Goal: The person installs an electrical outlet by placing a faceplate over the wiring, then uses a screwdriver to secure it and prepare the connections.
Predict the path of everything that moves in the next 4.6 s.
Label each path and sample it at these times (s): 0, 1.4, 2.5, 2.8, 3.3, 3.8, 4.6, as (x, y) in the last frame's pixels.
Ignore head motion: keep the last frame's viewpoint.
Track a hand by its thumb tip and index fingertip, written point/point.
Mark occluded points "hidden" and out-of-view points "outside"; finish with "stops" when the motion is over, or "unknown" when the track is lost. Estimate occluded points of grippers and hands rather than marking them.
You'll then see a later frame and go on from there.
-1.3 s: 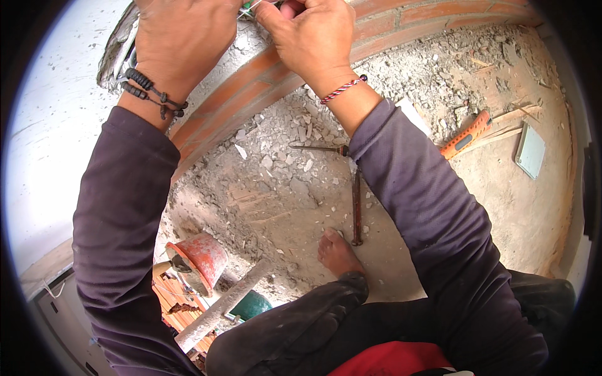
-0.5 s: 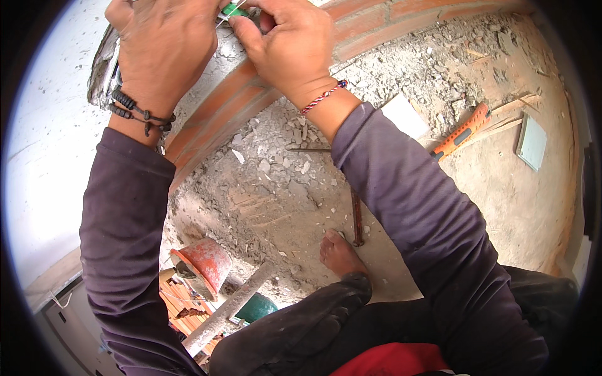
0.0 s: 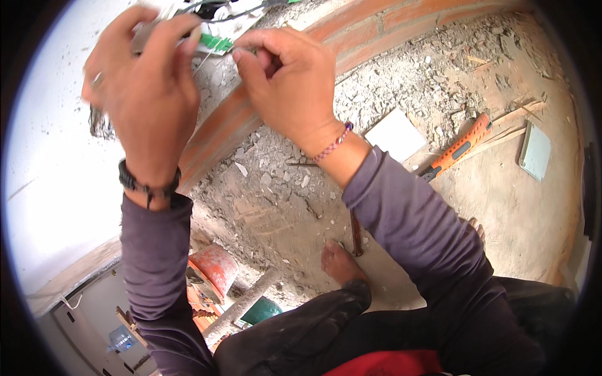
left hand: (179, 31)/(187, 12) (262, 88)/(223, 48) (227, 64)/(248, 53) (217, 58)/(233, 71) (218, 59)/(229, 73) (236, 55)/(243, 51) (254, 52)/(251, 35)
right hand: (239, 54)/(241, 47) (268, 57)/(260, 52) (254, 37)/(237, 53) (256, 37)/(242, 51) (259, 40)/(236, 53) (265, 44)/(254, 49) (199, 0)/outside

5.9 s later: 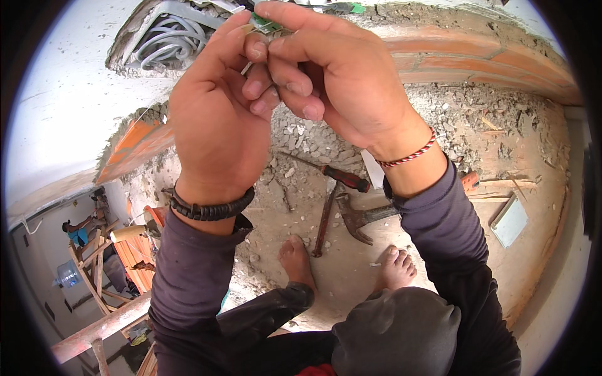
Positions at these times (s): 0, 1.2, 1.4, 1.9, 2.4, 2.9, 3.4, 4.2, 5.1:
red and black screwdriver: (325, 170) (325, 170) (325, 170) (325, 170) (336, 182) (392, 98) (379, 42) (394, 33) (376, 54)
left hand: (219, 42)/(259, 10) (218, 40)/(257, 17) (225, 38)/(257, 16) (226, 39)/(245, 18) (217, 45)/(244, 20) (305, 60)/(312, 42) (337, 6)/(347, 13) (352, 6)/(360, 16) (348, 23)/(345, 26)
right hand: (275, 51)/(241, 37) (307, 36)/(267, 22) (302, 58)/(263, 40) (332, 149)/(333, 137) (363, 196)/(361, 184) (433, 163)/(433, 111) (429, 94)/(414, 48) (440, 56)/(427, 28) (417, 93)/(407, 61)

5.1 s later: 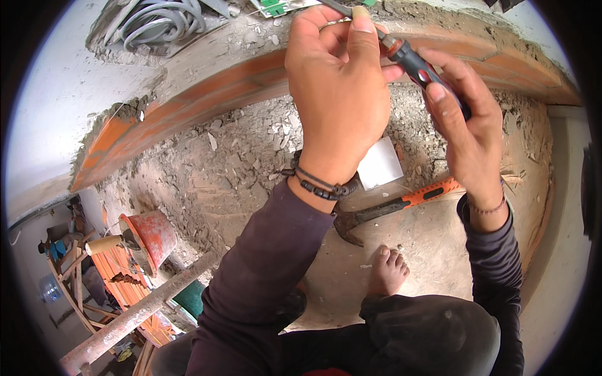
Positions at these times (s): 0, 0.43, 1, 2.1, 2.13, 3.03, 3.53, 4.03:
red and black screwdriver: (392, 46) (364, 94) (323, 102) (326, 140) (324, 146) (358, 168) (360, 180) (355, 186)
black cable with green connector: outside outside outside outside outside outside outside (355, 17)
left hand: (365, 13)/(357, 17) (347, 51)/(329, 40) (312, 56)/(303, 36) (243, 21)/(235, 1) (240, 9)/outside outside outside outside
right hand: (428, 88)/(417, 58) (390, 154)/(394, 106) (337, 158)/(335, 113) (324, 180)/(322, 149) (327, 184)/(325, 156) (367, 195)/(365, 175) (373, 177)/(370, 160) (372, 25)/(380, 13)

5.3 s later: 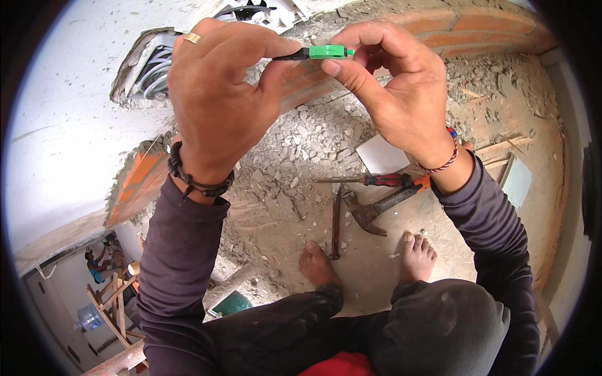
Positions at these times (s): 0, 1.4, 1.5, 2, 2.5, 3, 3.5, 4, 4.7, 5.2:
red and black screwdriver: (365, 180) (365, 180) (365, 180) (365, 180) (365, 180) (365, 180) (365, 180) (362, 180) (342, 129) (309, 93)
black cable with green connector: (315, 53) (313, 35) (315, 22) hidden hidden hidden (330, 10) (330, 10) hidden hidden
left hand: (280, 62)/(292, 48) (284, 49)/(287, 27) (276, 46)/(273, 17) (203, 72)/(189, 56) (277, 112)/(261, 81) (287, 98)/(259, 68) (279, 94)/(257, 64) (281, 83)/(249, 52) (214, 38)/(201, 25) (222, 24)/(215, 6)
right hand: (326, 70)/(333, 48) (333, 32)/(332, 38) (334, 21)/(334, 27) outside outside outside outside (367, 173)/(367, 156) (333, 136)/(332, 127) (305, 97)/(298, 88)

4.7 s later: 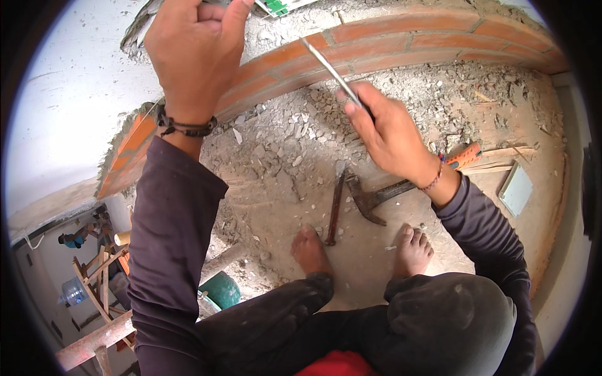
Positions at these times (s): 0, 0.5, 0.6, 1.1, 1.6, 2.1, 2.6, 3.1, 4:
red and black screwdriver: (360, 105) (330, 64) (330, 62) (328, 61) (322, 63) (326, 62) (321, 63) (318, 61) (333, 90)
right hand: (349, 111)/(347, 104) (325, 68)/(318, 60) (325, 67)/(318, 60) (324, 66)/(317, 62) (321, 67)/(312, 69) (324, 68)/(316, 70) (319, 69)/(312, 70) (314, 65)/(311, 61) (326, 92)/(327, 95)

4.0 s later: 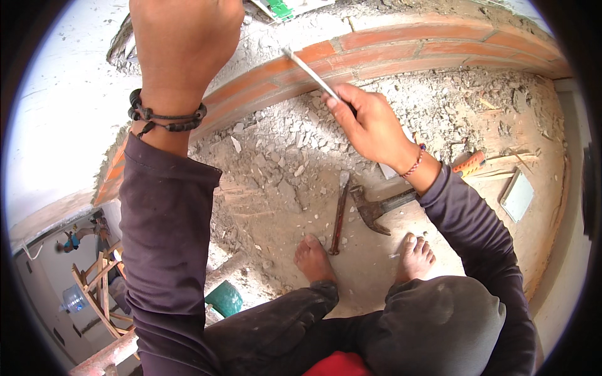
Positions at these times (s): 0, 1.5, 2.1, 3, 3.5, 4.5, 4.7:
red and black screwdriver: (341, 102) (371, 156) stops
left hand: outside (266, 45)/(257, 19) (349, 56)/(294, 8) (332, 45)/outside (334, 50)/outside (327, 81)/(309, 41) (325, 83)/(310, 46)
right hand: (333, 103)/(334, 105) (322, 8)/outside (313, 2)/outside (308, 6)/outside (309, 5)/outside outside outside

